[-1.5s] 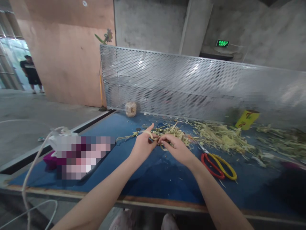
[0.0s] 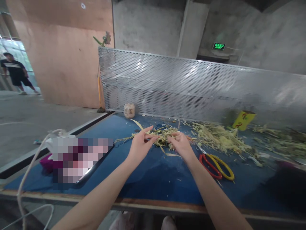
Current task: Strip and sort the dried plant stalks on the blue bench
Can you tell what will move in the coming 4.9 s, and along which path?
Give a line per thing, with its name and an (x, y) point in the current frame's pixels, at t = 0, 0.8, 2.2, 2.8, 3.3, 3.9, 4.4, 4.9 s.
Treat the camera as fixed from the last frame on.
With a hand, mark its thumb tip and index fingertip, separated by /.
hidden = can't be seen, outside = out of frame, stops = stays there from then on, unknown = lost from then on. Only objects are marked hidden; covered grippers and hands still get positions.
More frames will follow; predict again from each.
pale dried plant strip: (156, 135) (156, 141) (158, 141) (156, 140) (158, 135) (165, 129) (161, 138) (161, 138)
left hand: (157, 137)/(153, 126) (163, 142)/(156, 132) (164, 143)/(160, 133) (159, 135)/(156, 127) (160, 137)/(147, 120) (161, 143)/(151, 122) (160, 139)/(153, 119) (161, 140)/(148, 121)
right hand: (167, 136)/(170, 136) (165, 139)/(160, 139) (163, 146)/(164, 151) (157, 147)/(156, 136) (160, 140)/(160, 140) (169, 132)/(167, 133) (159, 142)/(164, 147) (161, 139)/(163, 143)

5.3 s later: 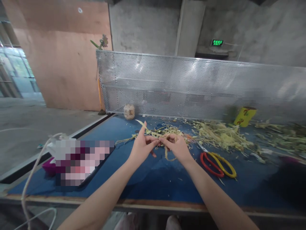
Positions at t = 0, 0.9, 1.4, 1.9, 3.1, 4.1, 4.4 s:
left hand: (160, 141)/(143, 122) (157, 136)/(133, 119) (159, 137)/(136, 122) (161, 144)/(145, 120) (158, 148)/(154, 124) (156, 140)/(142, 123) (158, 138)/(139, 121)

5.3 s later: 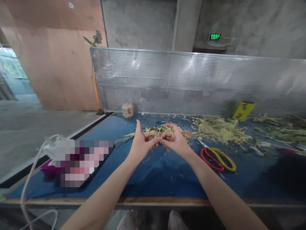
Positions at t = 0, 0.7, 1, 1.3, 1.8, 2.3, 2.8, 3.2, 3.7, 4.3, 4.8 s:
left hand: (162, 138)/(136, 120) (159, 136)/(134, 117) (162, 140)/(140, 119) (162, 139)/(142, 120) (163, 141)/(144, 121) (160, 137)/(138, 119) (160, 137)/(140, 118) (157, 135)/(140, 115) (159, 140)/(140, 118) (163, 145)/(149, 122) (161, 138)/(141, 122)
right hand: (160, 140)/(165, 127) (164, 136)/(167, 125) (162, 141)/(159, 135) (163, 137)/(160, 138) (163, 133)/(162, 135) (162, 140)/(159, 137) (161, 136)/(161, 143) (158, 142)/(161, 145) (159, 141)/(160, 140) (161, 137)/(162, 138) (162, 137)/(163, 134)

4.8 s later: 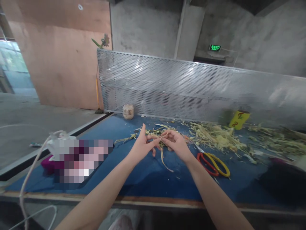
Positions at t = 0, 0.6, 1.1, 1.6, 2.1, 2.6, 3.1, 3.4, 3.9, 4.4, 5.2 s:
pale dried plant strip: (161, 141) (159, 138) (156, 141) (159, 137) (154, 140) (158, 140) (159, 139) (159, 136) (155, 139) (159, 133) (158, 141)
left hand: (161, 140)/(142, 124) (161, 139)/(144, 124) (159, 138)/(145, 126) (160, 139)/(146, 121) (156, 137)/(144, 121) (160, 142)/(150, 125) (161, 144)/(152, 128) (160, 142)/(151, 129) (165, 151)/(156, 129) (162, 144)/(147, 128) (159, 141)/(148, 133)
right hand: (162, 139)/(163, 136) (163, 139)/(168, 137) (157, 148)/(156, 145) (162, 137)/(163, 140) (157, 146)/(156, 143) (161, 140)/(162, 143) (162, 139)/(164, 147) (165, 135)/(164, 134) (161, 141)/(158, 139) (169, 133)/(168, 130) (162, 142)/(160, 142)

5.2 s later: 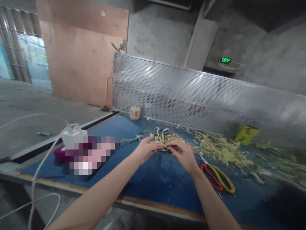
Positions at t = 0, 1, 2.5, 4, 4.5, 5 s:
left hand: (165, 145)/(154, 135) (167, 147)/(161, 130) (165, 146)/(155, 130) (165, 147)/(161, 133) (166, 148)/(165, 135) (160, 138)/(156, 134)
right hand: (169, 147)/(166, 146) (167, 147)/(168, 140) (174, 151)/(180, 157) (169, 153)/(176, 158) (168, 153)/(172, 158) (165, 153)/(166, 154)

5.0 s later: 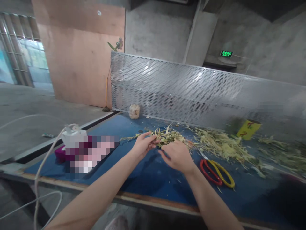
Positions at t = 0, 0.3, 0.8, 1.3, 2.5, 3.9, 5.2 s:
pale dried plant strip: (159, 141) (160, 141) (158, 136) (160, 142) (163, 139) (165, 139) (165, 135)
left hand: (157, 135)/(153, 131) (157, 137)/(155, 134) (152, 132)/(150, 129) (157, 136)/(157, 133) (164, 140)/(159, 130) (164, 139)/(155, 123) (164, 150)/(158, 131)
right hand: (162, 150)/(164, 151) (162, 146)/(165, 148) (161, 151)/(164, 154) (161, 147)/(165, 147) (166, 139)/(163, 139) (167, 139)/(165, 140) (165, 141)/(165, 141)

